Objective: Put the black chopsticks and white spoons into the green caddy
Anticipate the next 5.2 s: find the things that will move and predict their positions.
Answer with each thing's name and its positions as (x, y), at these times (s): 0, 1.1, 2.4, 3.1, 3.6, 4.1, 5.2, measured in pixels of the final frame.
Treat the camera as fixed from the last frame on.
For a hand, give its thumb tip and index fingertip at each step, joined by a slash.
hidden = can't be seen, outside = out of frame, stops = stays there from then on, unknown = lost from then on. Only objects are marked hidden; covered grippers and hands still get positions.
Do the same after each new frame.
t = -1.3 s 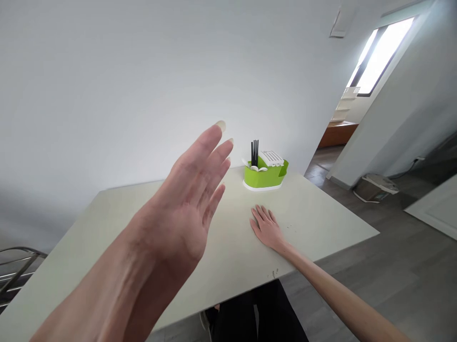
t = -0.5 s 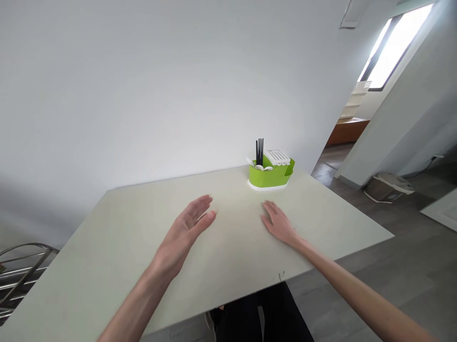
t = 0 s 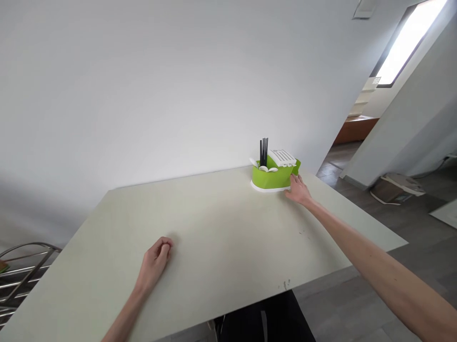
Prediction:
green plastic utensil caddy: (274, 176) (227, 204) (223, 207) stops
bunch of white spoons: (262, 167) (262, 167) (262, 167) (262, 167) (262, 167) hidden (203, 189)
pair of black chopsticks: (264, 153) (264, 153) (105, 271) (106, 278) stops
left hand: (172, 242)/(174, 247) (187, 177)/(183, 179) (130, 222)/(124, 230) (146, 223)/(139, 214) (213, 206)/(212, 200) (201, 195)/(203, 199) (206, 179)/(198, 186)
right hand: (286, 190)/(290, 173) (241, 223)/(238, 198) (242, 229)/(240, 206) stops

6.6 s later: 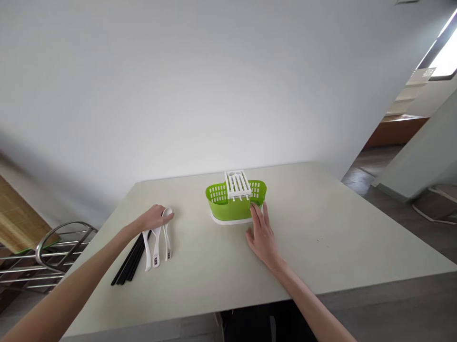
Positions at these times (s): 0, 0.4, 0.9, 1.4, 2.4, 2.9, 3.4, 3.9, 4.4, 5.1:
green plastic utensil caddy: (236, 205) (236, 205) (236, 205) (236, 205) (178, 194) (167, 194) stops
bunch of white spoons: (158, 241) (162, 248) (165, 245) (167, 239) stops
left hand: (174, 216)/(159, 221) (179, 224)/(167, 227) (182, 220)/(175, 223) (162, 231)/(161, 225) (168, 267)/(165, 245) (167, 268)/(166, 245) (166, 263)/(161, 243) (167, 262)/(167, 243) (161, 260)/(162, 255) (156, 259)/(155, 263)
right hand: (254, 228)/(252, 205) (253, 228)/(251, 206) (254, 228)/(252, 205) (256, 229)/(254, 206) (194, 213)/(184, 197) (190, 219)/(177, 203) (256, 238)/(256, 219) (261, 242)/(261, 224) (264, 244)/(264, 228) (263, 245)/(263, 229)

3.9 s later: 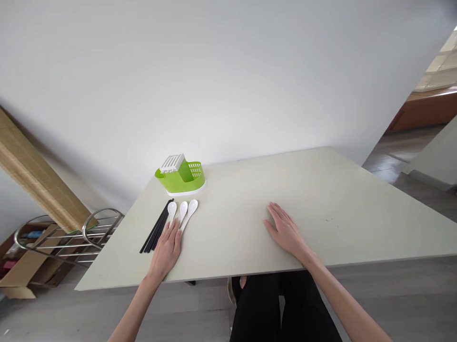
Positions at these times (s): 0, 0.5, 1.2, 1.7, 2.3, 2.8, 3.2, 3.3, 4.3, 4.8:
left hand: (181, 234)/(181, 220) (176, 233)/(177, 230) (172, 232)/(171, 236) (172, 231)/(171, 235) (179, 235)/(175, 232) (179, 235)/(177, 239) (178, 234)/(177, 238) (178, 234)/(177, 238) (176, 203)/(171, 196) (176, 169)/(170, 160)

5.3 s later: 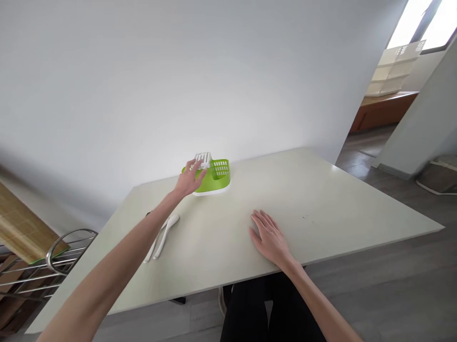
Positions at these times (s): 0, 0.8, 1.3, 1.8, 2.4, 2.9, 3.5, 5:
green plastic utensil caddy: (209, 178) (226, 176) (226, 176) (226, 176) (226, 176) (226, 176) (226, 176) (221, 175)
bunch of white spoons: (162, 236) (162, 229) (198, 219) (252, 208) (254, 215) stops
pair of black chopsticks: (128, 247) (128, 247) (128, 247) (128, 247) (141, 230) (165, 227) (217, 221) (210, 230)
left hand: (205, 170)/(202, 161) (166, 244)/(163, 224) (204, 233)/(203, 218) (265, 223)/(260, 206) (152, 235)/(142, 224) (164, 244)/(160, 231) (222, 233)/(215, 221) (208, 230)/(206, 218)
right hand: (251, 228)/(249, 215) (252, 230)/(250, 217) (256, 229)/(253, 215) (283, 216)/(281, 205) (284, 218)/(282, 207) (283, 218)/(281, 208) (284, 218)/(281, 208) (242, 182)/(236, 171)

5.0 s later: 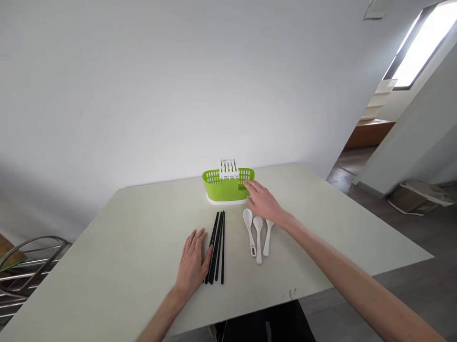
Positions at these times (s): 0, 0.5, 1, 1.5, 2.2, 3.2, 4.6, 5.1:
pair of black chopsticks: (212, 247) (212, 247) (204, 246) (195, 238) (210, 237) (220, 263) (222, 166) (220, 171)
left hand: (211, 248)/(208, 234) (210, 247)/(208, 236) (203, 248)/(201, 241) (187, 245)/(187, 249) (212, 243)/(210, 246) (225, 229)/(227, 236) (225, 161)/(222, 161) (211, 183)/(212, 177)
right hand: (250, 196)/(243, 184) (248, 201)/(243, 192) (251, 207)/(246, 196) (255, 209)/(251, 195) (231, 243)/(224, 235) (211, 259)/(221, 272) (295, 225)/(290, 225) (295, 226)/(291, 226)

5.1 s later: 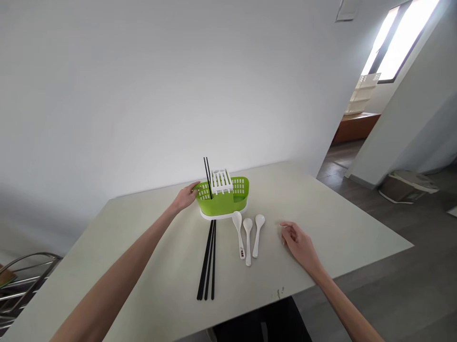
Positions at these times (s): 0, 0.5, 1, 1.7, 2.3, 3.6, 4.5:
pair of black chopsticks: (206, 259) (206, 259) (195, 261) (178, 237) (201, 217) (206, 178) (207, 179)
pair of black chopsticks: (212, 259) (212, 259) (212, 259) (212, 259) (212, 259) (212, 259) (196, 258)
left hand: (200, 189)/(202, 183) (208, 239)/(203, 242) (198, 248)/(194, 251) (173, 241)/(174, 249) (201, 211)/(201, 213) (204, 177)/(201, 178) (187, 256)/(189, 261)
right hand: (282, 228)/(280, 228) (284, 229)/(281, 228) (284, 229)/(282, 229) (283, 228)/(280, 228) (218, 242)/(210, 252) (272, 231)/(268, 230) (273, 238)/(269, 236)

